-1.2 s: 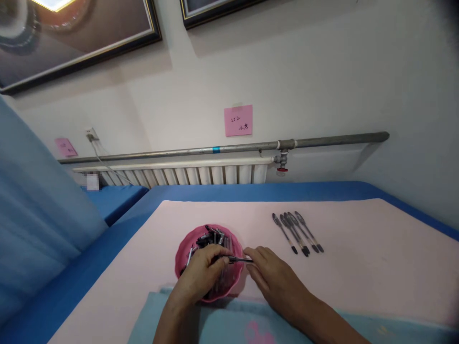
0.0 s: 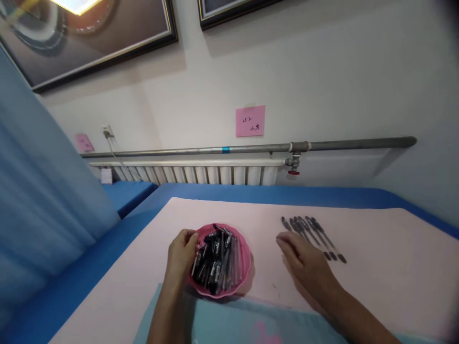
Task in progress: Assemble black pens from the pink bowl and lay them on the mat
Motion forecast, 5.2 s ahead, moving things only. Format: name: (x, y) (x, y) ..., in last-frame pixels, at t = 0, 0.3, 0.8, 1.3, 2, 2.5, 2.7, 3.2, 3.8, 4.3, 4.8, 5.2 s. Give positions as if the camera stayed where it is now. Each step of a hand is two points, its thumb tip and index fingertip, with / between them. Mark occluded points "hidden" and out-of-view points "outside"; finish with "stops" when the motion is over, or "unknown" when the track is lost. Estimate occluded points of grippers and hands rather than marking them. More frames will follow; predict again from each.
thin black ink refill: hidden hidden hidden hidden (267, 247) (266, 253) (256, 262) (256, 271) (260, 273) (263, 267) (256, 266) (290, 236)
clear pen barrel: hidden hidden hidden hidden hidden (227, 259) (242, 262) (240, 250) (237, 255) (244, 256) (239, 252) (243, 258)
right hand: (282, 241)/(278, 244) (265, 259)/(267, 270) (265, 261)/(266, 271) (266, 261)/(266, 270) (261, 243)/(261, 254) (261, 245)/(261, 258) (249, 257)/(256, 267) (247, 262)/(253, 277) (250, 267)/(262, 280) (252, 261)/(264, 273) (247, 258)/(253, 271) (292, 228)/(288, 233)

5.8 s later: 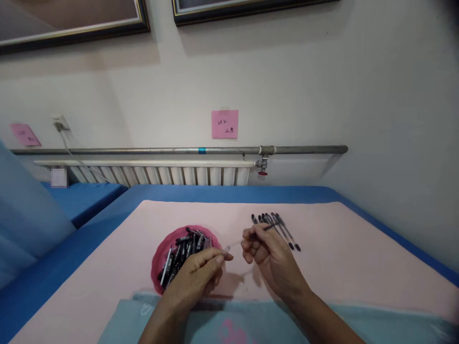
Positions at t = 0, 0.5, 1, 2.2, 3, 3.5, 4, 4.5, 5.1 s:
thin black ink refill: (253, 236) (211, 233) (221, 250) hidden hidden hidden hidden hidden hidden
clear pen barrel: (214, 259) (209, 256) (220, 265) (243, 241) (249, 242) (248, 242) (247, 241) stops
left hand: (227, 253)/(235, 257) (214, 242)/(220, 246) (214, 243)/(218, 242) (213, 255)/(213, 255) (220, 250)/(215, 246) (224, 250)/(219, 254) (225, 250)/(220, 248) (227, 249)/(225, 258) (227, 250)/(221, 258)
right hand: (256, 225)/(254, 233) (232, 244)/(230, 250) (218, 267)/(225, 272) (237, 242)/(239, 244) (240, 243)/(244, 242) (239, 242)/(241, 243) stops

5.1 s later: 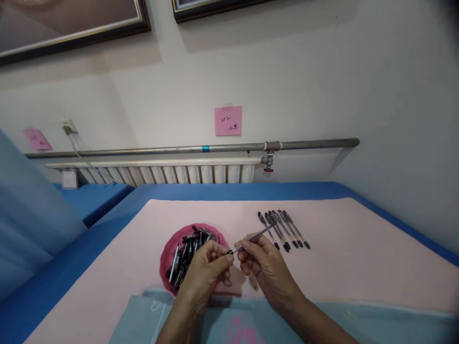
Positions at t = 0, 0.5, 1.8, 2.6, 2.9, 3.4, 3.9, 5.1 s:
clear pen barrel: (251, 240) (249, 241) (248, 243) (241, 250) stops
small black pen end cap: (229, 252) hidden (245, 263) (241, 275) stops
left hand: (234, 249)/(227, 256) (235, 249)/(229, 260) (177, 241)/(182, 241) (183, 247)/(187, 244) (175, 252)/(181, 240) (170, 248)/(174, 240) (177, 240)/(179, 233) (175, 264)/(180, 257)
right hand: (243, 238)/(247, 243) (242, 238)/(245, 243) (242, 237)/(248, 250) (236, 248)/(243, 256) (233, 251)/(241, 258) stops

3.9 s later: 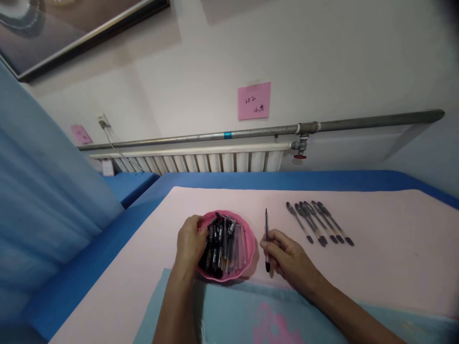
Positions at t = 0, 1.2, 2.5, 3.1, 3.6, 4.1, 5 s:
left hand: (202, 225)/(203, 219) (200, 246)/(205, 241) (197, 230)/(201, 230) (191, 227)/(195, 227) (193, 231)/(199, 231) (190, 253)/(197, 255) (212, 231)/(221, 225)

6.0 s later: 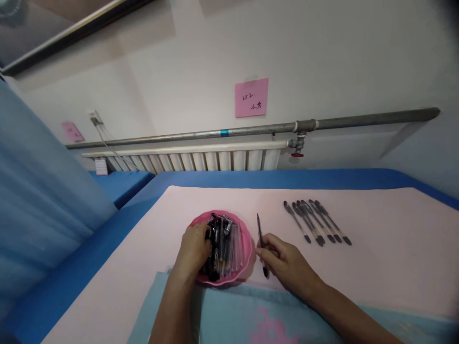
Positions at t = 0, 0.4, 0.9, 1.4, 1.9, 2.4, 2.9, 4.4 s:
clear pen barrel: (262, 247) (262, 247) (261, 248) (261, 248) (260, 249) (259, 249) (251, 263) (256, 269)
small black pen end cap: (265, 271) (265, 272) (266, 273) (265, 272) (265, 273) (265, 275) hidden (269, 299)
black pen grip tip: hidden hidden hidden hidden hidden hidden (218, 226) (241, 240)
right hand: (257, 247)/(265, 254) (256, 248)/(265, 255) (256, 248)/(264, 255) (256, 248)/(264, 256) (256, 249)/(264, 257) (255, 251)/(262, 258) (251, 267)/(258, 275) (250, 265)/(256, 271)

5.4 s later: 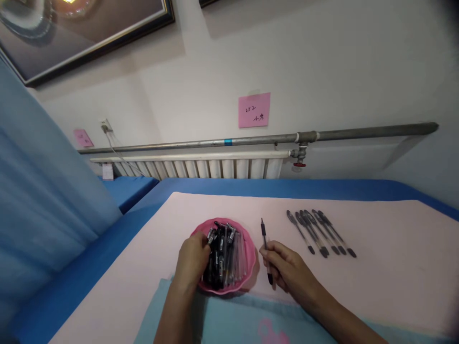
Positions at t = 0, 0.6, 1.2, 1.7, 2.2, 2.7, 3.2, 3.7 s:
left hand: (204, 246)/(209, 245) (192, 242)/(195, 240) (210, 271)/(211, 260) (198, 248)/(202, 248) (205, 264)/(209, 250) (199, 253)/(206, 248) (207, 257)/(209, 252) (207, 257)/(211, 251)

